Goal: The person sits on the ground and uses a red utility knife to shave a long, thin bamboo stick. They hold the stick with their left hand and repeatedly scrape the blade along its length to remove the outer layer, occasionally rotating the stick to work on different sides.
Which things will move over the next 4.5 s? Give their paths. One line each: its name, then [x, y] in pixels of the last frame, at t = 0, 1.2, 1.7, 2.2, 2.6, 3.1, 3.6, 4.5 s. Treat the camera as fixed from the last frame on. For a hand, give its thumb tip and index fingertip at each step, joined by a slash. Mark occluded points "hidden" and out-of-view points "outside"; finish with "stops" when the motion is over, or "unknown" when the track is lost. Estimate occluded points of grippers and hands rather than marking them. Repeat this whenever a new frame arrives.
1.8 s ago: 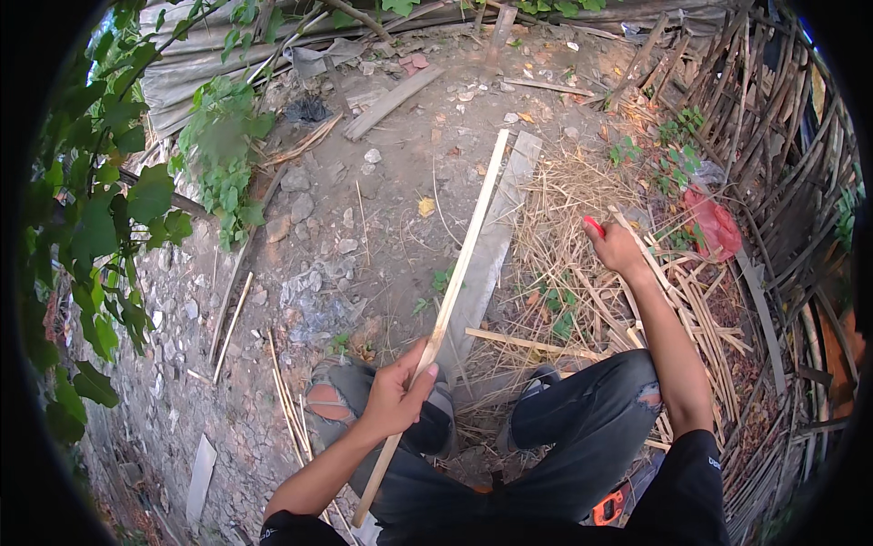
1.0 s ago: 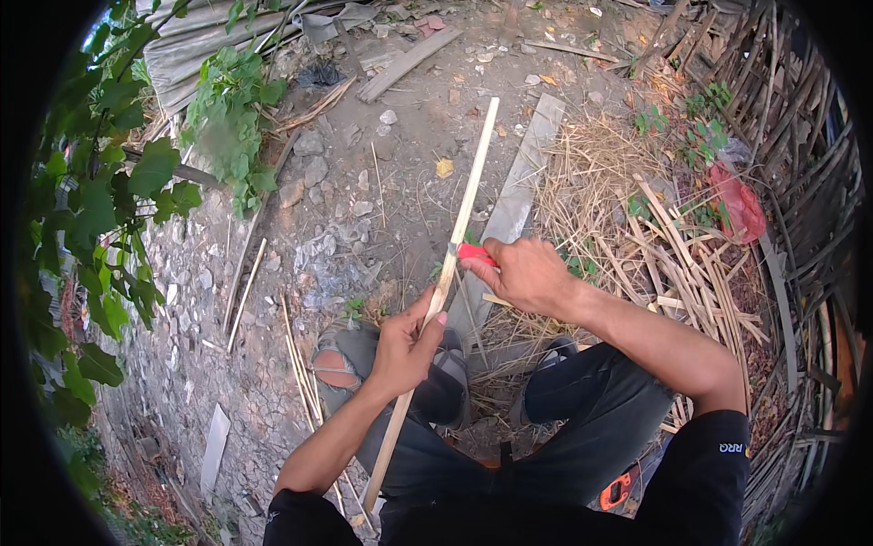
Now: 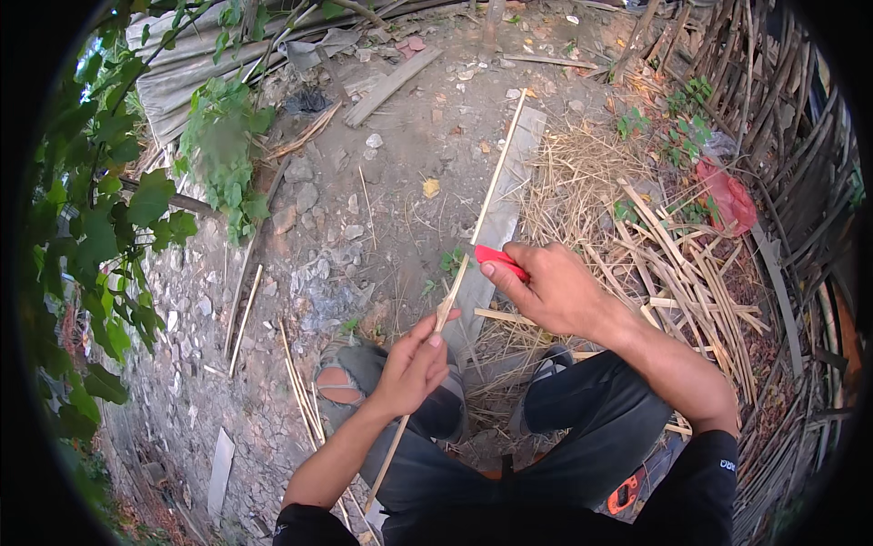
long thin bamboo stick: [449, 302] [441, 318] [441, 299] [452, 314] [451, 327] [438, 304] [436, 312] [519, 314]
red utility knife: [498, 259] [638, 173] [477, 290] [551, 160] [636, 189] [523, 239] [466, 310] [628, 187]
left hand: [436, 334]/[456, 310] [419, 355]/[446, 339] [422, 329]/[452, 317] [433, 342]/[462, 324] [437, 357]/[458, 335] [430, 338]/[444, 312] [430, 335]/[444, 313] [516, 339]/[525, 308]
right hand: [490, 270]/[514, 277] [638, 174]/[643, 202] [471, 300]/[493, 295] [545, 163]/[564, 192] [633, 178]/[638, 206] [518, 246]/[535, 257] [463, 325]/[485, 312] [623, 180]/[635, 207]

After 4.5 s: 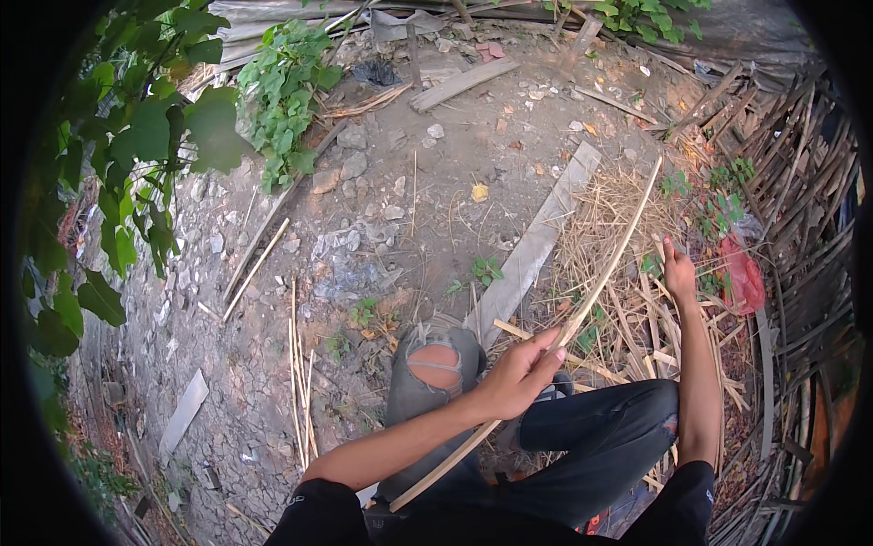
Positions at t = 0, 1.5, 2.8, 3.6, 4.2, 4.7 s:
long thin bamboo stick: [567, 332] [625, 338] [532, 310] [555, 354] [562, 317] [544, 324]
red utility knife: [668, 244] hidden [567, 305] [691, 225] [637, 246] [641, 255]
left hand: [562, 354]/[571, 328] [619, 361]/[619, 347] [531, 332]/[538, 306] [505, 393]/[522, 370] [563, 328]/[571, 300] [544, 336]/[554, 307]
right hand: [667, 237]/[669, 264] [683, 256]/[683, 272] [564, 311]/[583, 315] [676, 221]/[657, 232] [616, 244]/[603, 273] [636, 253]/[631, 269]

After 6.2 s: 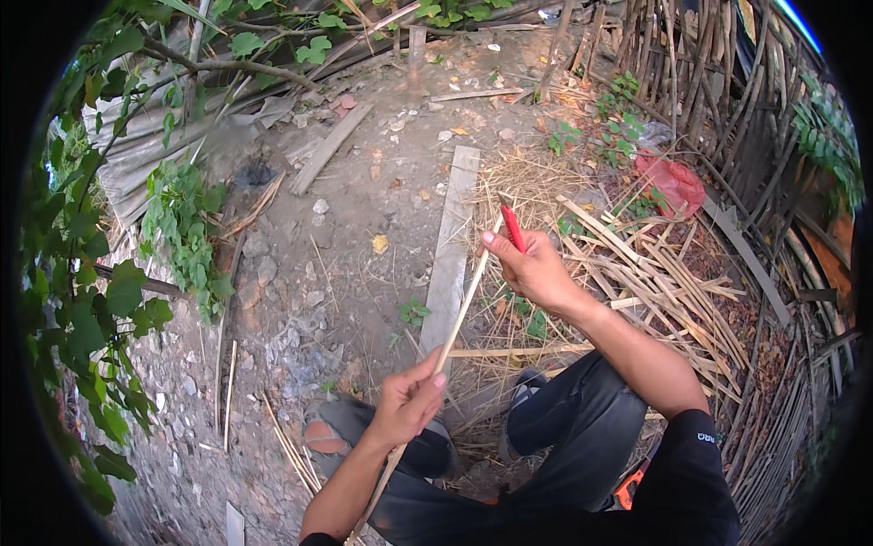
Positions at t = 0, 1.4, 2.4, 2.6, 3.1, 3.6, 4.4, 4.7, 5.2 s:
long thin bamboo stick: [442, 359] [461, 360] [447, 344] [484, 354] [440, 351] [444, 354] [459, 373] [451, 365] [439, 349]
red utility knife: [513, 228] [556, 173] [521, 202] [599, 169] [508, 235] [527, 197] [575, 182] [589, 184] [490, 234]
left hand: [440, 378]/[446, 346] [448, 401]/[453, 365] [445, 378]/[442, 348] [466, 393]/[470, 364] [434, 388]/[435, 357] [435, 395]/[435, 368] [437, 413]/[436, 389] [441, 406]/[439, 375] [432, 382]/[430, 353]
right hand: [485, 239]/[484, 264] [555, 170]/[564, 200] [514, 204]/[535, 216] [591, 157]/[596, 181] [496, 236]/[516, 251] [514, 203]/[533, 215] [556, 181]/[568, 204] [583, 182]/[576, 210] [458, 249]/[470, 253]

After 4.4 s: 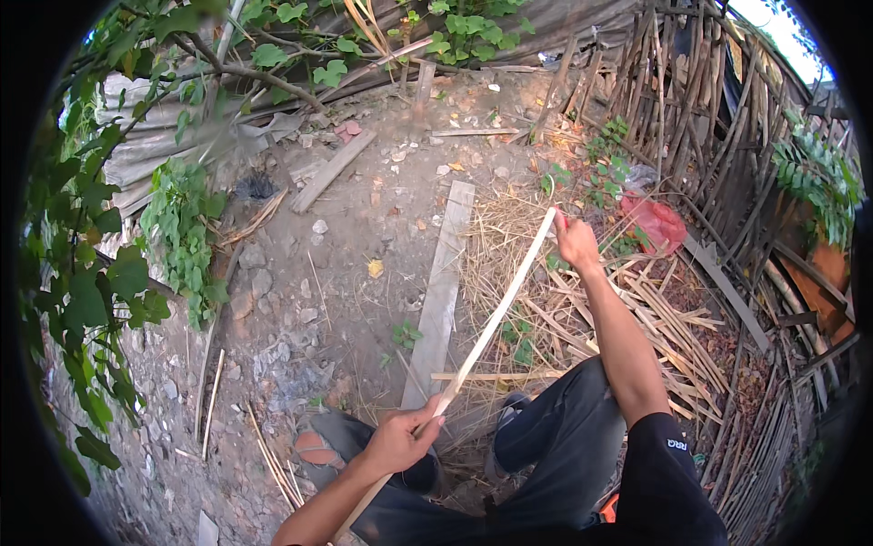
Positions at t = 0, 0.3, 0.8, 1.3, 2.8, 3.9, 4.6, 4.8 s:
long thin bamboo stick: [454, 386] [448, 378] [438, 363] [401, 357] [441, 370] [436, 382] [438, 372] [427, 374]
red utility knife: [561, 218] [574, 220] [487, 260] [444, 322] [513, 244] [565, 211] [480, 280] [475, 287]
left hand: [433, 424]/[433, 401] [438, 416]/[436, 388] [430, 393]/[427, 367] [409, 376]/[404, 357] [437, 407]/[431, 379] [432, 408]/[439, 381] [436, 400]/[440, 373] [429, 400]/[427, 370]
right hand: [544, 217]/[554, 238] [569, 218]/[561, 243] [459, 272]/[468, 277] [436, 335]/[445, 322] [489, 257]/[495, 269] [561, 210]/[558, 241] [457, 296]/[465, 308] [461, 298]/[481, 295]

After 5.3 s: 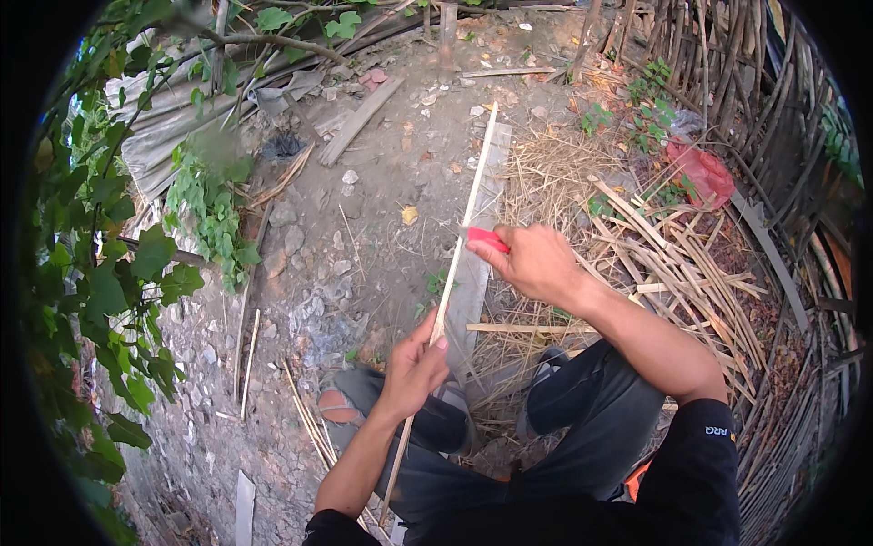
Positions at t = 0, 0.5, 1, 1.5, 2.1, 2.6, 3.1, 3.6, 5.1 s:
long thin bamboo stick: [439, 322] [442, 314] [77, 209] [425, 306] [478, 287] [481, 314] [429, 293] [431, 314] [436, 320]
red utility knife: [487, 240] [590, 174] [503, 266] [543, 211] [553, 200] [526, 216] [486, 272] [454, 316] [458, 325]
right hand: [478, 246]/[512, 250] [571, 173]/[581, 198] [479, 290]/[499, 295] [508, 214]/[508, 227] [519, 207]/[508, 228] [498, 229]/[493, 252] [480, 283]/[488, 285] [450, 328]/[476, 319] [451, 337]/[485, 337]

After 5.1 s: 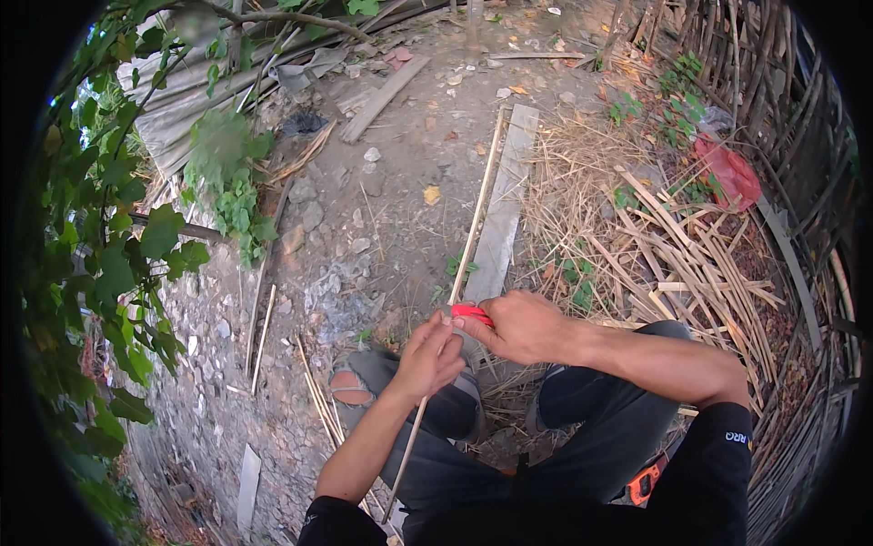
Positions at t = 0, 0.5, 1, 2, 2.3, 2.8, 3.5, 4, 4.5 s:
long thin bamboo stick: [449, 308] [462, 351] [458, 350] [482, 332] [484, 329] [419, 306] [411, 305] [451, 310] [450, 316]
red utility knife: [471, 314] [555, 203] [556, 191] [636, 173] [607, 166] [521, 286] [514, 324] [534, 235] [513, 214]
left hand: [448, 316]/[466, 321] [458, 363]/[481, 359] [453, 367]/[474, 357] [461, 371]/[487, 356] [460, 368]/[486, 355] [437, 341]/[431, 319] [446, 344]/[421, 314] [449, 336]/[445, 308] [443, 348]/[451, 319]
right hand: [464, 327]/[498, 328] [547, 195]/[577, 222] [546, 189]/[572, 222] [650, 138]/[634, 189] [589, 169]/[597, 187] [522, 304]/[539, 281] [512, 340]/[542, 318] [522, 243]/[550, 258] [502, 218]/[531, 234]

